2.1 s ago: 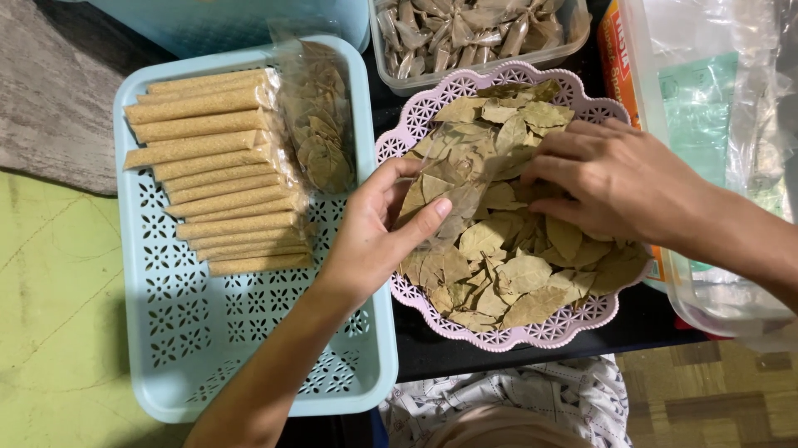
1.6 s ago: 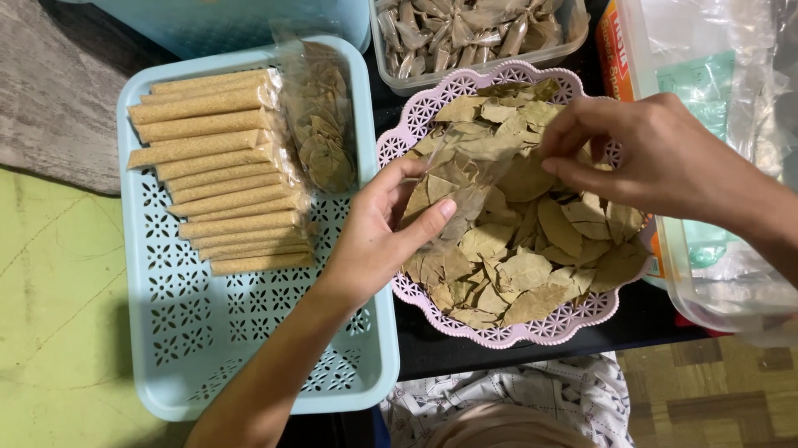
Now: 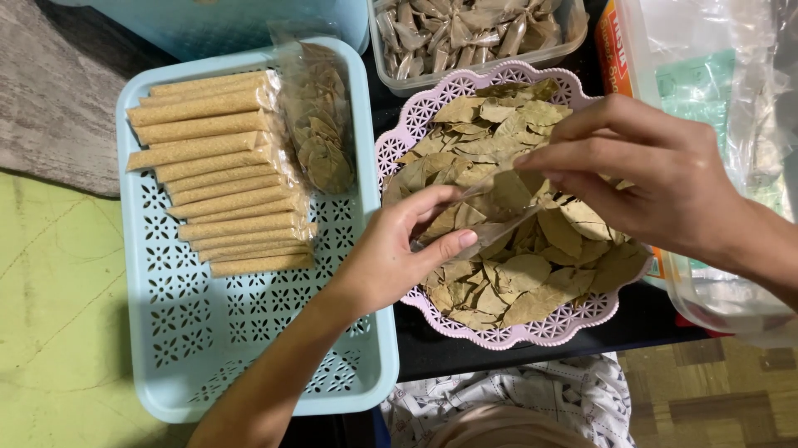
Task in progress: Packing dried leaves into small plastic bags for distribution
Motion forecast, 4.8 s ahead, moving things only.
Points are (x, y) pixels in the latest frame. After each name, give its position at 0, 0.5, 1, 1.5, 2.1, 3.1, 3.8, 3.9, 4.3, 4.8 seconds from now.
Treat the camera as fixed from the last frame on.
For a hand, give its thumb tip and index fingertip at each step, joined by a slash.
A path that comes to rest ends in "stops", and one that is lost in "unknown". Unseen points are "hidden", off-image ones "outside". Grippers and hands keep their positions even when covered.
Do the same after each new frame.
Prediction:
clear plastic bag of bay leaves: (474, 219) (484, 221) (474, 215) (473, 220) (475, 227) (300, 137) (314, 130) (315, 130) (313, 130) (306, 123)
dried bay leaf: (509, 190) (501, 206) (494, 197) hidden hidden hidden hidden hidden hidden hidden
left hand: (468, 239)/(461, 192) (476, 245)/(481, 214) (468, 236)/(476, 207) (471, 234)/(480, 202) (477, 240)/(480, 197) (273, 182)/(269, 151) (303, 182)/(296, 156) (302, 181)/(294, 147) (318, 211)/(322, 219) (342, 226)/(343, 188)
right hand: (546, 167)/(529, 155) (530, 203)/(520, 174) (545, 178)/(531, 167) (531, 213)/(513, 180) (538, 189)/(559, 180) (519, 187)/(508, 177) (518, 193)/(505, 179) stops

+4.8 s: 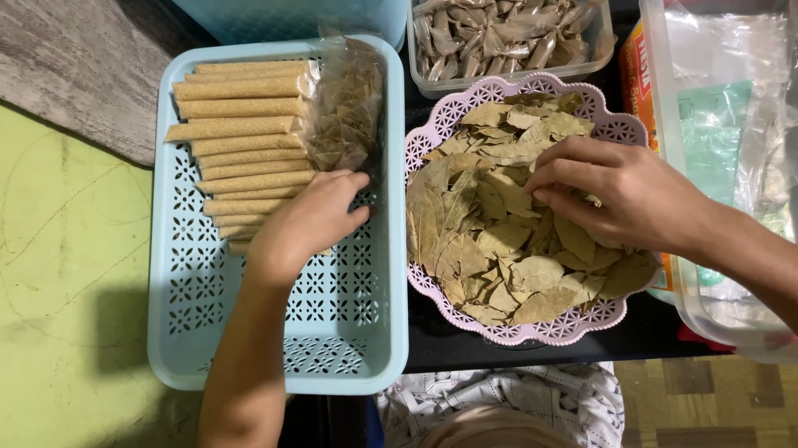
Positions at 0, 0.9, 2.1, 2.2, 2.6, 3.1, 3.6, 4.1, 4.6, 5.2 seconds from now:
clear plastic bag of bay leaves: (344, 112) (348, 109) (355, 108) (354, 108) (374, 102) stops
small clear plastic bag: hidden hidden hidden hidden hidden hidden hidden hidden (554, 246) (510, 259)
left hand: (367, 215)/(370, 179) (375, 187)/(371, 195) (321, 151)/(325, 141) (315, 152)/(315, 120) (395, 159)/(406, 135) (488, 251)/(506, 232) (481, 250)/(499, 230) (479, 241)/(498, 231) (525, 275)/(509, 160) (508, 245)/(513, 228)
right hand: (543, 198)/(531, 185) (542, 205)/(536, 190) (545, 205)/(536, 189) (545, 205)/(535, 189) (539, 219)/(545, 206) (719, 49)/(714, 19) (681, 70)/(710, 48) (695, 55)/(706, 48) (580, 240)/(562, 229) (542, 232)/(545, 233)

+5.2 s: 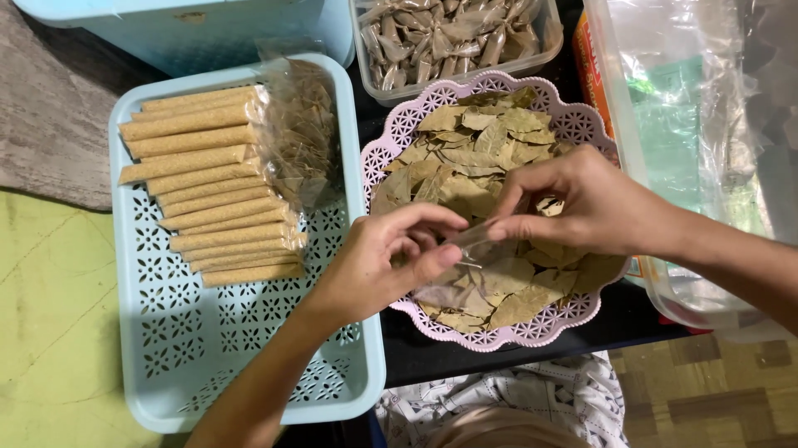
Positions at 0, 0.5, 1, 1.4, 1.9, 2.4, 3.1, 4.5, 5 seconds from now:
small clear plastic bag: (464, 268) (455, 264) (435, 241) (439, 238) (443, 237) (448, 237) (449, 237) (449, 241) (452, 243)
long dried bay leaf: hidden hidden hidden (495, 176) (512, 163) (533, 138) (538, 131) (465, 229) (449, 249)
left hand: (453, 257)/(464, 236) (458, 264)/(470, 243) (426, 251)/(424, 242) (437, 250)/(436, 239) (444, 249)/(443, 244) (446, 251)/(445, 239) (448, 252)/(446, 240) (447, 242)/(452, 212) (445, 240)/(447, 207)
right hand: (494, 236)/(499, 236) (493, 228)/(486, 220) (487, 234)/(470, 202) (523, 166)/(502, 152) (527, 175)/(525, 168) (542, 136)/(548, 83) (560, 107)/(558, 65) (502, 199)/(482, 204) (494, 199)/(467, 164)

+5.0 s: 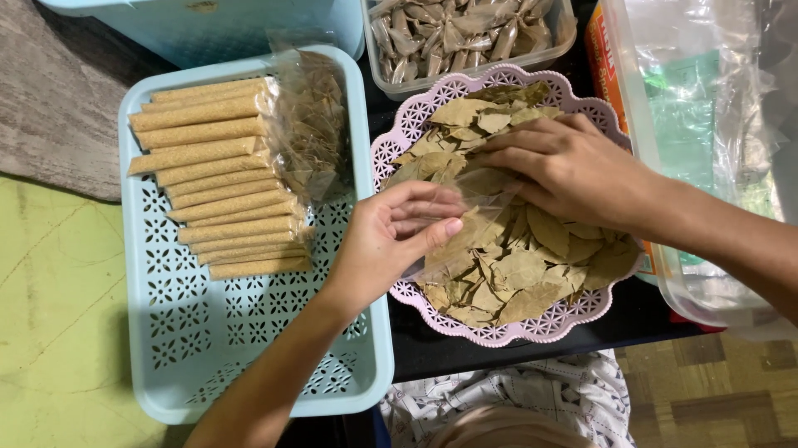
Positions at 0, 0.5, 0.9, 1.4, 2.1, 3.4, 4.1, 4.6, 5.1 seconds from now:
dried bay leaf: hidden (509, 129) (506, 176) (477, 190) (466, 217) hidden hidden hidden hidden
left hand: (457, 233)/(459, 200) (459, 233)/(459, 204) (461, 237)/(461, 208) (460, 237)/(462, 207) (466, 245)/(467, 223) (465, 240)/(464, 212) stops
right hand: (505, 194)/(478, 157) (549, 129)/(537, 114) (536, 153)/(520, 144) (517, 187)/(515, 157) (501, 208)/(497, 187) (495, 177)/(478, 129) (518, 198)/(470, 155) (529, 160)/(511, 148) (535, 160)/(519, 155)

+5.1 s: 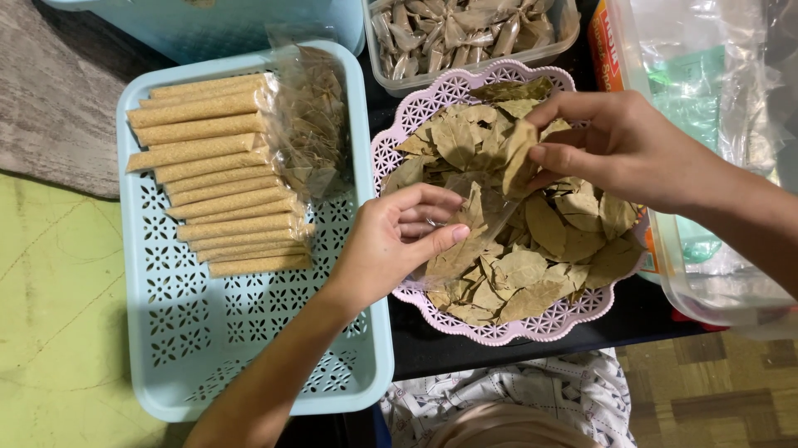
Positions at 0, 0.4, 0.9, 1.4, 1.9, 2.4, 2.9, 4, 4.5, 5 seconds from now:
small clear plastic bag: (469, 230) (469, 230) (470, 231) (469, 231) (467, 234) (469, 214) (469, 213) (471, 224) stops
small bunch of dried bay leaves: (519, 157) (536, 115) (482, 181) (471, 203) (467, 224) hidden hidden hidden hidden hidden
broad spotted bay leaves: hidden hidden hidden hidden hidden hidden hidden (526, 135) (503, 162) (503, 160)
right hand: (537, 157)/(521, 152) (555, 126)/(559, 82) (518, 187)/(505, 163) (506, 192)/(492, 163) (503, 231)/(471, 216) (517, 165)/(497, 148) (524, 158)/(504, 143) (559, 128)/(569, 92) (540, 156)/(531, 110) (542, 155)/(527, 107)

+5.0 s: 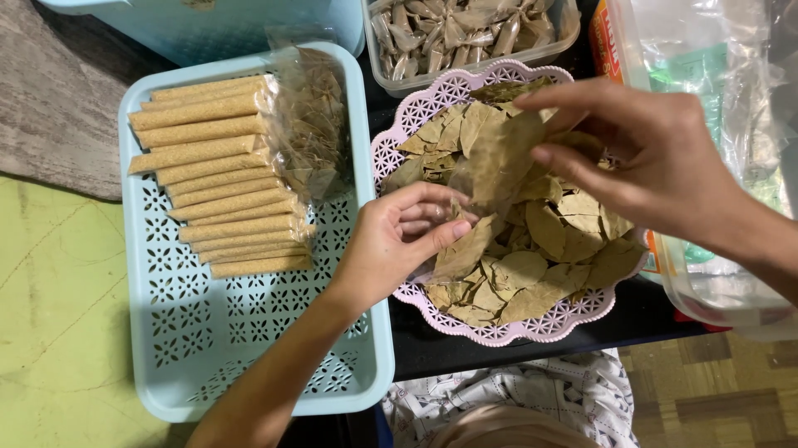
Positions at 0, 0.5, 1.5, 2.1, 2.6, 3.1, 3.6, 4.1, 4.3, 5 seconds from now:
broad spotted bay leaves: (503, 159) (492, 182) (481, 199) (471, 214) hidden hidden hidden hidden hidden hidden
dried bay leaf: hidden hidden hidden hidden (549, 137) (493, 187) (482, 214) (479, 214) hidden hidden
right hand: (542, 154)/(526, 106) (535, 164)/(508, 140) (517, 184)/(515, 155) (519, 190)/(502, 184) (563, 125)/(572, 97) (519, 176)/(521, 155) (503, 205)/(501, 200) (502, 196)/(488, 186) (510, 182)/(481, 154) (532, 152)/(512, 119)

